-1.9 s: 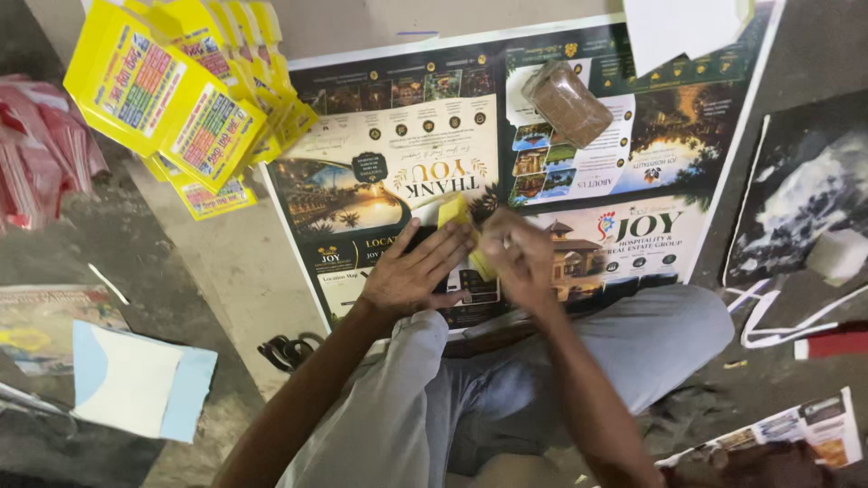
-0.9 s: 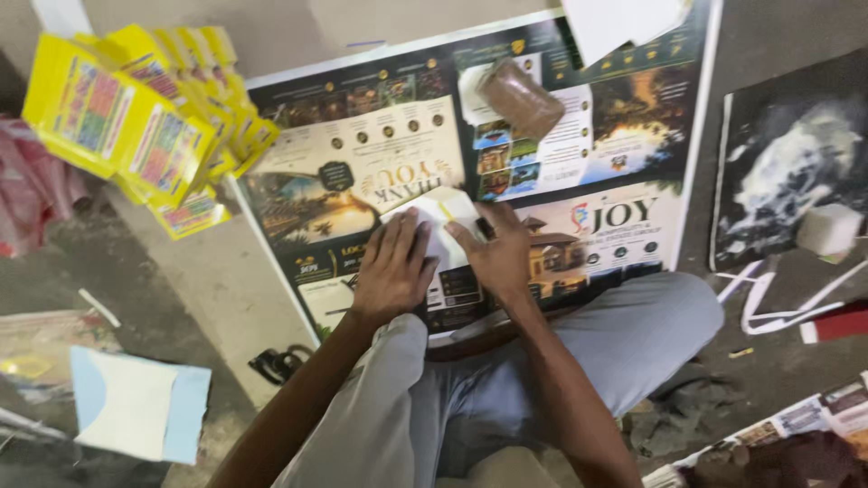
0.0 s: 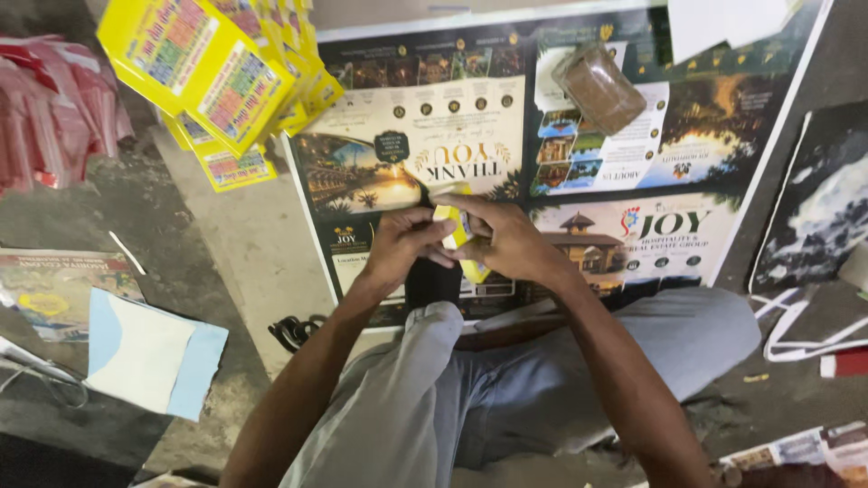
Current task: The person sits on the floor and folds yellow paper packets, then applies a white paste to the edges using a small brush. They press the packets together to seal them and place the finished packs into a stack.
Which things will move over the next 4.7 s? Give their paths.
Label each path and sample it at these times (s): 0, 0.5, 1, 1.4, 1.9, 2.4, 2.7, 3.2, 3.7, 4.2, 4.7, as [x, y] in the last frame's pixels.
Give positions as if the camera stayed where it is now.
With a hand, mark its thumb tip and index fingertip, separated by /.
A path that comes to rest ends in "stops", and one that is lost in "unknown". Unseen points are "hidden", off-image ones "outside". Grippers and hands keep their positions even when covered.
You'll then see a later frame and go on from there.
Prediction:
small bundle of yellow and white paper packets: [458, 237] [468, 236] [474, 234] [474, 234] [492, 211] [485, 197] [501, 202] [488, 199] [470, 193] [489, 199] [510, 204]
left hand: [453, 223]/[458, 230] [457, 222]/[464, 228] [457, 224]/[456, 237] [436, 236]/[443, 219] [496, 275]/[496, 228] [507, 250]/[510, 218] [514, 235]/[525, 186] [510, 239]/[512, 169] [482, 226]/[448, 156] [497, 225]/[544, 156] [501, 255]/[537, 168]
right hand: [460, 256]/[438, 194] [473, 254]/[447, 195] [474, 252]/[449, 193] [475, 253]/[448, 195] [492, 220]/[494, 203] [534, 170]/[514, 200] [627, 214]/[595, 224] [585, 145]/[583, 136] [492, 203]/[506, 190] [507, 210]/[534, 179] [614, 214]/[586, 218]

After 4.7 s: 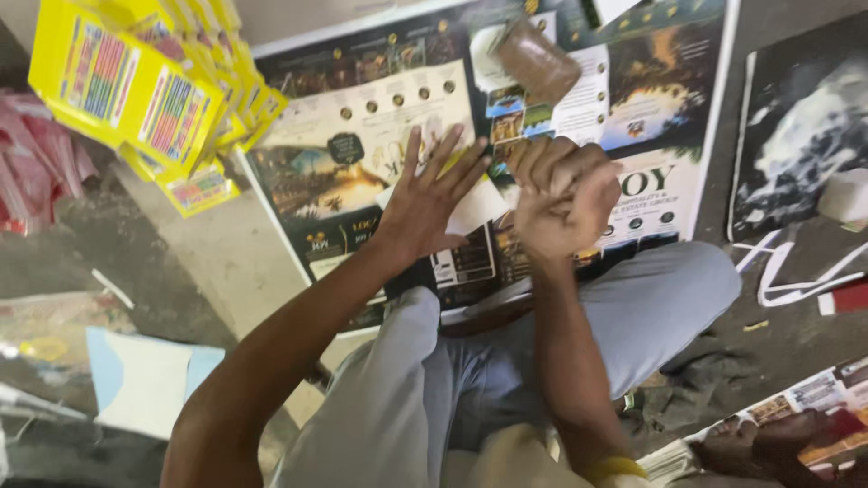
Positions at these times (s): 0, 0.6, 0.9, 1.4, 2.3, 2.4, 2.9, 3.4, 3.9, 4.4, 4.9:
small bundle of yellow and white paper packets: [468, 194] [432, 191] [423, 191] [442, 187] [455, 183] [454, 187] [453, 181] [451, 195] [442, 202] [457, 193] [440, 185]
brown rectangular block: [538, 61] [538, 61] [538, 61] [523, 85] [483, 188] [496, 180] [462, 205] [491, 178] [465, 164] [482, 102] [497, 38]
left hand: [468, 245]/[488, 155] [472, 244]/[485, 202] [479, 223]/[499, 184] [481, 231]/[499, 194] [463, 232]/[475, 150] [458, 236]/[474, 152] [461, 235]/[479, 143] [452, 242]/[444, 171] [457, 259]/[452, 209] [447, 251]/[440, 215] [424, 208]/[425, 185]
right hand: [558, 188]/[534, 197] [470, 120]/[456, 154] [405, 119]/[413, 143] [493, 93]/[515, 74] [469, 192]/[512, 155] [468, 191]/[498, 164] [448, 214]/[484, 176] [475, 191]/[510, 150] [442, 173]/[451, 136] [456, 104]/[451, 67] [454, 185]/[482, 153]

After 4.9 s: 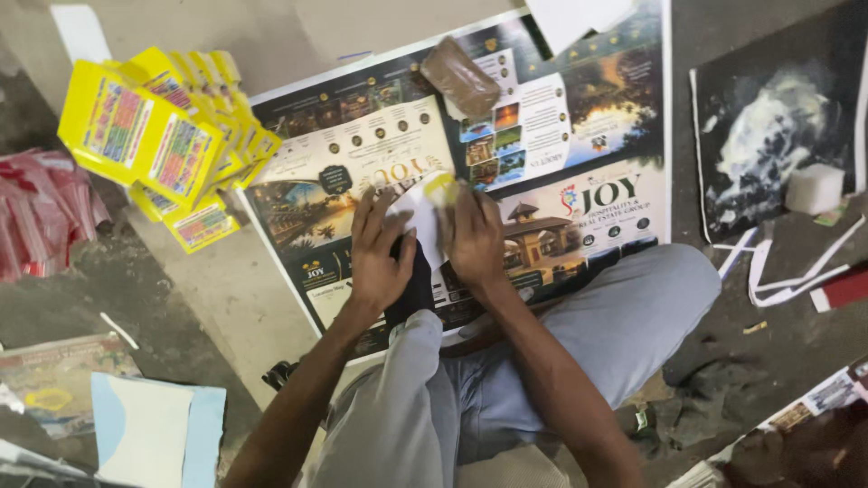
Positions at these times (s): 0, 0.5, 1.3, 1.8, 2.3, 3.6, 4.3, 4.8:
small bundle of yellow and white paper packets: [425, 213] [420, 223] [422, 218] [435, 240] [425, 236] [430, 213] [404, 240] [430, 225]
left hand: [412, 235]/[411, 214] [409, 231]/[415, 204] [404, 222]/[399, 199] [405, 235]/[413, 230] [423, 246]/[414, 222] [431, 244]/[429, 212] [405, 295]/[421, 268] [439, 266]/[457, 240]
right hand: [438, 212]/[461, 180] [444, 229]/[447, 197] [445, 218]/[431, 200] [436, 227]/[437, 207] [457, 239]/[457, 216] [453, 231]/[461, 227] [429, 274]/[410, 226] [453, 158]/[451, 123]

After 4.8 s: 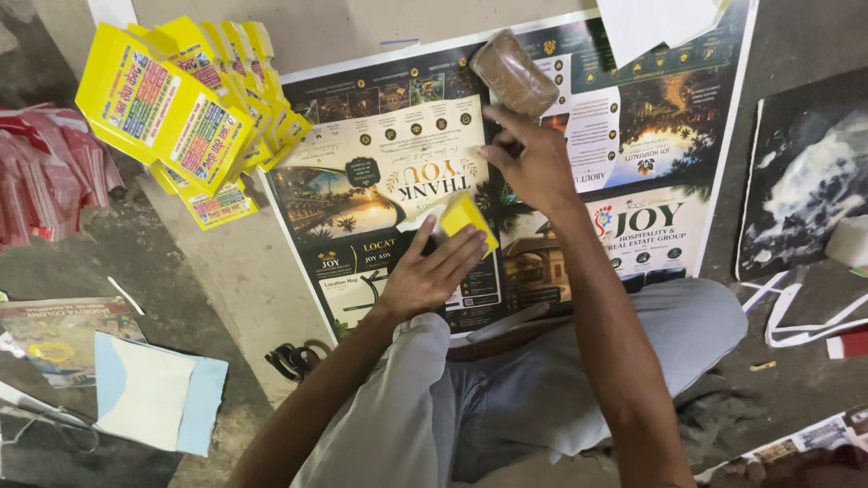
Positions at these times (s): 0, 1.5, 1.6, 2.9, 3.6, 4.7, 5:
small bundle of yellow and white paper packets: [454, 224] [462, 207] [460, 205] [465, 208] [456, 209] [450, 218] [485, 215]
brown rectangular block: [514, 76] [514, 76] [514, 76] [514, 76] [514, 76] [467, 181] [551, 150]
left hand: [457, 268]/[481, 244] [477, 251]/[499, 222] [479, 250]/[501, 221] [479, 251]/[493, 210] [478, 253]/[505, 208] [496, 262]/[507, 240] [502, 255]/[503, 191]
right hand: [488, 157]/[492, 119] [498, 127]/[492, 163] [549, 141]/[532, 181] [515, 197]/[518, 184] [519, 212]/[530, 201] [451, 185]/[434, 173] [519, 145]/[542, 114]

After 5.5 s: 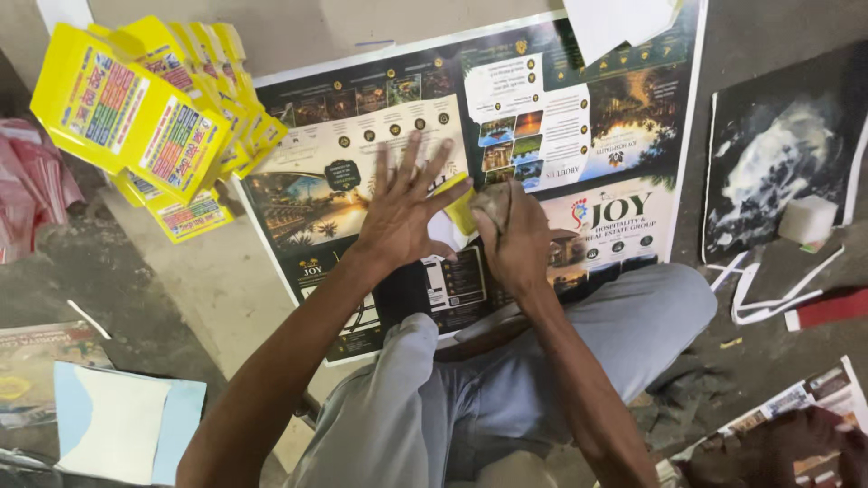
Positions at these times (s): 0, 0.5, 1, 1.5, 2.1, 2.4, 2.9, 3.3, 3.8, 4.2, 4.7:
small bundle of yellow and white paper packets: [453, 210] [447, 206] [418, 229] [455, 213] [450, 208] [433, 205] [435, 214] [425, 209] [436, 205] [451, 208] [463, 203]
brown rectangular block: [495, 207] [469, 226] [439, 187] [510, 197] [475, 225] [510, 195] [450, 94] [473, 57] stops
left hand: [448, 266]/[467, 187] [443, 262]/[469, 184] [470, 272]/[483, 252] [455, 249]/[470, 179] [443, 260]/[465, 181] [466, 261]/[478, 198] [472, 260]/[494, 227] [457, 262]/[478, 234] [396, 201]/[405, 184] [414, 207]/[428, 192] [430, 210]/[441, 168]
right hand: [469, 220]/[500, 186] [454, 231]/[486, 198] [422, 194]/[407, 177] [489, 194]/[531, 156] [448, 236]/[467, 206] [499, 207]/[536, 164] [435, 115]/[415, 82] [481, 125]/[470, 110] [462, 190]/[468, 177] [479, 217]/[495, 190] [486, 222]/[494, 175]

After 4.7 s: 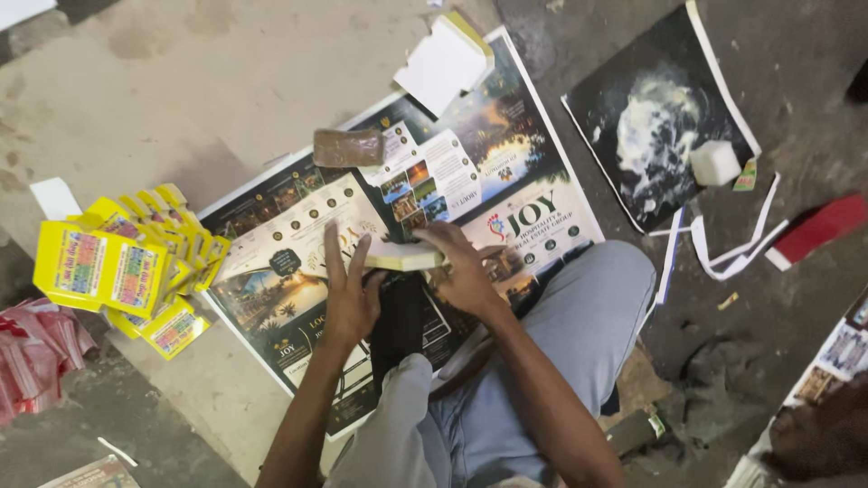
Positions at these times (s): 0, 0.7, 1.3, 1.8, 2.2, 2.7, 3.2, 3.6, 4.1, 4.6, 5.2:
left hand: [379, 272]/[368, 234] [378, 266]/[377, 246] [420, 272]/[393, 229] [395, 290]/[395, 235] [424, 283]/[418, 241] [417, 287]/[392, 237] [401, 256]/[396, 247] stops
right hand: [434, 266]/[419, 225] [426, 259]/[432, 225] [425, 276]/[432, 254] [421, 294]/[422, 255] [446, 289]/[446, 263] [424, 285]/[424, 264] [429, 275]/[425, 253] [421, 269]/[423, 254] stops

